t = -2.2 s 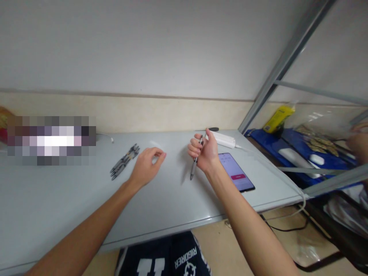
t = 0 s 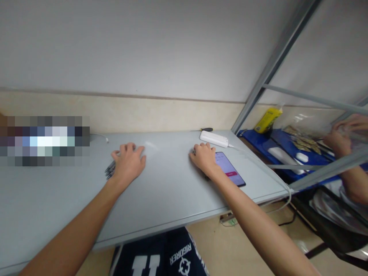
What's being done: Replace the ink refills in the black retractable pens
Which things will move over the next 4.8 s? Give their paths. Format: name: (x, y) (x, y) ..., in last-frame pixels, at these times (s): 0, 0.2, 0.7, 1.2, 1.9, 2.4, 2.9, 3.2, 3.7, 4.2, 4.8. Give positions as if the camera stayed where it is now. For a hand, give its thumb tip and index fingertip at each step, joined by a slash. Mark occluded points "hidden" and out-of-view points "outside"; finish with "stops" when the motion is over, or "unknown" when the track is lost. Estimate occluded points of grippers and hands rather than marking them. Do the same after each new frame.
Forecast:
black retractable pen: (111, 173) (119, 162) (146, 154) (158, 163) (166, 160) (162, 175) (160, 162) (163, 164) (170, 160) (171, 156) (171, 156)
left hand: (144, 156)/(144, 150) (136, 155)/(138, 150) (144, 157)/(148, 153) (163, 164)/(163, 157) (159, 159)/(161, 159) (165, 164)/(159, 171) (158, 164)/(158, 167) (165, 166)/(163, 167) (161, 154)/(158, 160) (158, 151)/(156, 158) (158, 151)/(155, 159)
right hand: (192, 153)/(195, 151) (191, 153)/(191, 149) (163, 169)/(162, 169) (164, 166)/(166, 167) (164, 166)/(172, 171) (159, 184)/(172, 179) (164, 164)/(165, 164) (170, 162)/(169, 163) (179, 168)/(177, 161) (184, 154)/(183, 161) (183, 157)/(183, 154)

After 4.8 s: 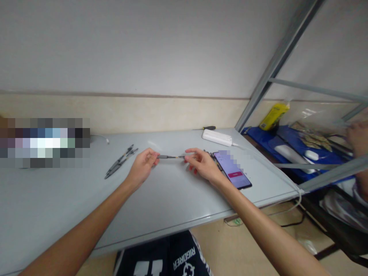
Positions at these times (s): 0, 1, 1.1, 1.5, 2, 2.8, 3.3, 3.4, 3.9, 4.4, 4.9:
black retractable pen: (172, 157) (157, 154) (156, 153) (157, 155) (158, 156) (170, 159) (172, 158) (172, 158) (172, 161) (171, 166) (172, 168)
left hand: (159, 152)/(156, 160) (146, 147)/(144, 158) (145, 147)/(143, 159) (147, 148)/(144, 160) (148, 148)/(144, 160) (157, 151)/(155, 158) (159, 154)/(157, 157) (158, 153)/(155, 156) (160, 154)/(155, 158) (161, 156)/(157, 160) (163, 158)/(159, 163)
right hand: (185, 158)/(185, 154) (192, 157)/(190, 156) (195, 157)/(193, 155) (192, 158)/(190, 156) (194, 158)/(192, 155) (184, 163)/(183, 158) (187, 160)/(184, 159) (184, 164)/(185, 155) (182, 169)/(181, 167) (184, 168)/(184, 180) (182, 170)/(185, 184)

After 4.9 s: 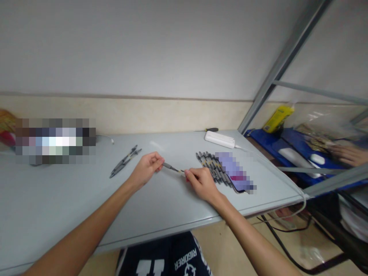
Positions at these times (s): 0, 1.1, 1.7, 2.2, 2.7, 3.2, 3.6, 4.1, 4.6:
black retractable pen: (175, 169) (175, 170) (179, 163) (184, 161) (195, 158) (194, 158) (193, 157) hidden hidden
black retractable pen: (127, 162) (127, 162) (127, 162) (127, 162) (127, 162) (127, 162) (127, 162) (116, 172) (145, 152)
left hand: (167, 159)/(162, 164) (172, 170)/(173, 174) (171, 165)/(172, 165) (175, 168)/(175, 168) (164, 157)/(163, 165) (165, 158)/(163, 166) (159, 158)/(158, 157) (141, 158)/(141, 153) (139, 160)/(147, 153)
right hand: (185, 171)/(188, 185) (174, 171)/(178, 172) (182, 175)/(178, 162) (194, 143)/(193, 149) (205, 131)/(204, 142) (201, 133)/(201, 144) (191, 138)/(187, 143) (197, 155)/(198, 155) (190, 162)/(191, 160)

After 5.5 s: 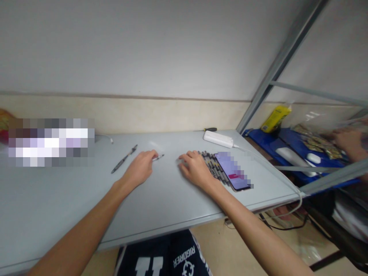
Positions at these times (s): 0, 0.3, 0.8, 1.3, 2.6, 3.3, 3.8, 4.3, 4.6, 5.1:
black retractable pen: (155, 159) (169, 162) (172, 163) (177, 170) (174, 176) (165, 167) (164, 165) (172, 163) (177, 167) (174, 161)
left hand: (152, 160)/(158, 159) (167, 164)/(173, 164) (164, 164)/(168, 161) (170, 169)/(175, 168) (170, 169)/(169, 172) (157, 168)/(160, 170) (162, 169)/(163, 172) (169, 165)/(171, 161) (174, 167)/(175, 168) (169, 162)/(168, 161)
right hand: (182, 164)/(179, 160) (169, 165)/(169, 168) (177, 177)/(178, 178) (176, 174)/(180, 181) (176, 185)/(186, 181) (169, 163)/(169, 168) (166, 158)/(172, 163) unknown

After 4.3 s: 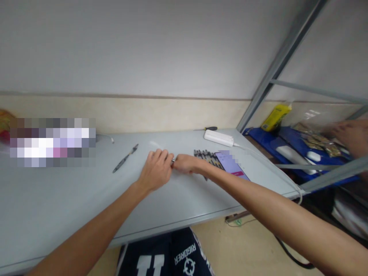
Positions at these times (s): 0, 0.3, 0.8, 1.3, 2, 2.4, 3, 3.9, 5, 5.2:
black retractable pen: (173, 162) (178, 165) (174, 160) (180, 158) (174, 155) (173, 154) (167, 155) (159, 153) (169, 158) (171, 159)
left hand: (170, 164)/(171, 159) (175, 166)/(175, 166) (170, 160)/(168, 160) (168, 157)/(165, 159) (163, 155)/(159, 157) (162, 153)/(159, 157) (155, 148)/(147, 163) (152, 146)/(144, 159) (157, 149)/(155, 160) (158, 150)/(157, 158)

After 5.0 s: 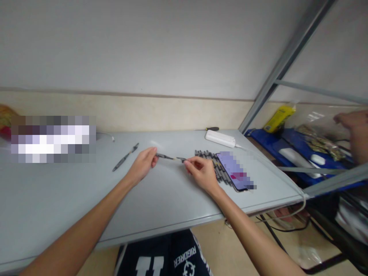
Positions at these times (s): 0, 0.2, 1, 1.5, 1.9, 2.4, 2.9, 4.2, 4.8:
left hand: (158, 148)/(156, 160) (159, 149)/(158, 157) (157, 148)/(157, 154) (157, 148)/(157, 154) (159, 150)/(158, 156) (160, 150)/(157, 158) (161, 152)/(158, 158) (170, 159)/(163, 165) (160, 154)/(157, 155)
right hand: (185, 162)/(185, 167) (187, 159)/(188, 176) (180, 169)/(179, 161) (180, 168)/(179, 161) (182, 164)/(180, 169) (180, 168)/(177, 165) (182, 165)/(178, 166) (172, 159)/(175, 162) (178, 154)/(176, 152)

